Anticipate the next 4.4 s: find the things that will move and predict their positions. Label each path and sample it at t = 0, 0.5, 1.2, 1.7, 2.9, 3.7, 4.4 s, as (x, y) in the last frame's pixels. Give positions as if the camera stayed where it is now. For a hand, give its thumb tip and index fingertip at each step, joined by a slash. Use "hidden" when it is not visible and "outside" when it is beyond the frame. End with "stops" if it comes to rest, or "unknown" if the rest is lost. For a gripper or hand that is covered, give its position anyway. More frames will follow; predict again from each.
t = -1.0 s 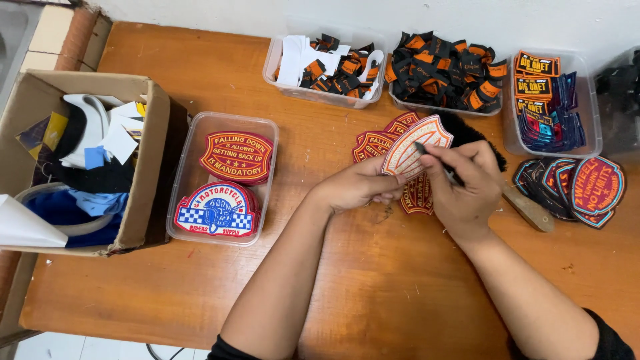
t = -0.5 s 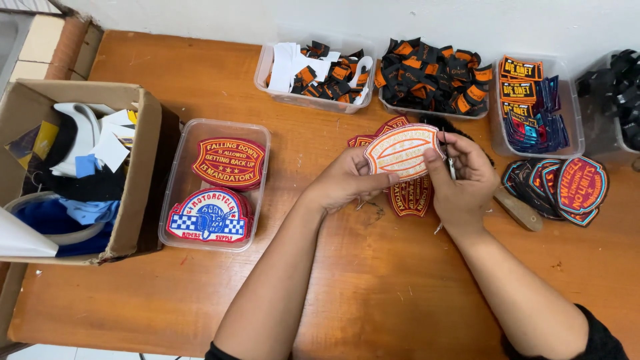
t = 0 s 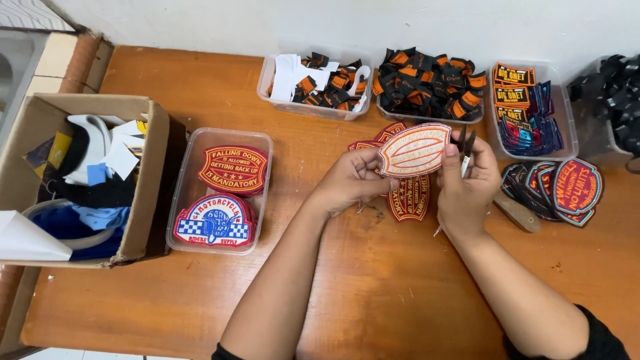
white and orange embroidered patch: (415, 150) (410, 148) (391, 142) (385, 134) (387, 135) (387, 128) (385, 132)
black thread snips: (465, 153) (463, 152) (408, 168) (403, 176) (402, 177) (408, 174) (407, 179)
left hand: (401, 187)/(403, 163) (374, 148)/(387, 159) (361, 136)/(391, 153) (356, 131)/(386, 137) (361, 132)/(389, 136) (362, 136)/(387, 149) (360, 131)/(385, 154)
right hand: (450, 143)/(454, 134) (451, 143)/(456, 131) (401, 168)/(408, 145) (393, 177)/(391, 159) (393, 175)/(389, 157) (394, 171)/(397, 161) (392, 174)/(396, 170)

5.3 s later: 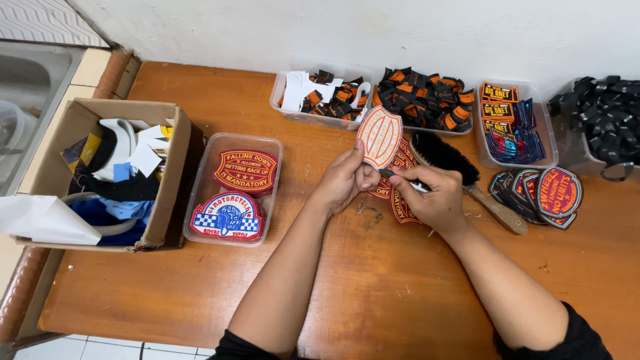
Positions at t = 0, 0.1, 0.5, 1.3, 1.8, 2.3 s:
white and orange embroidered patch: (379, 137) (377, 134) (397, 143) (398, 154) (414, 150) (418, 149)
black thread snips: (405, 180) (419, 178) (435, 164) (450, 169) (473, 165) (472, 165)
left hand: (359, 135)/(379, 157) (358, 136)/(375, 155) (382, 156)/(382, 172) (398, 178)/(398, 154) (397, 179)/(402, 162) (387, 161)/(389, 160)
right hand: (392, 173)/(395, 174) (407, 172)/(402, 168) (397, 167)/(426, 164) (431, 160)/(440, 173) (442, 153)/(461, 165) (445, 154)/(461, 165)

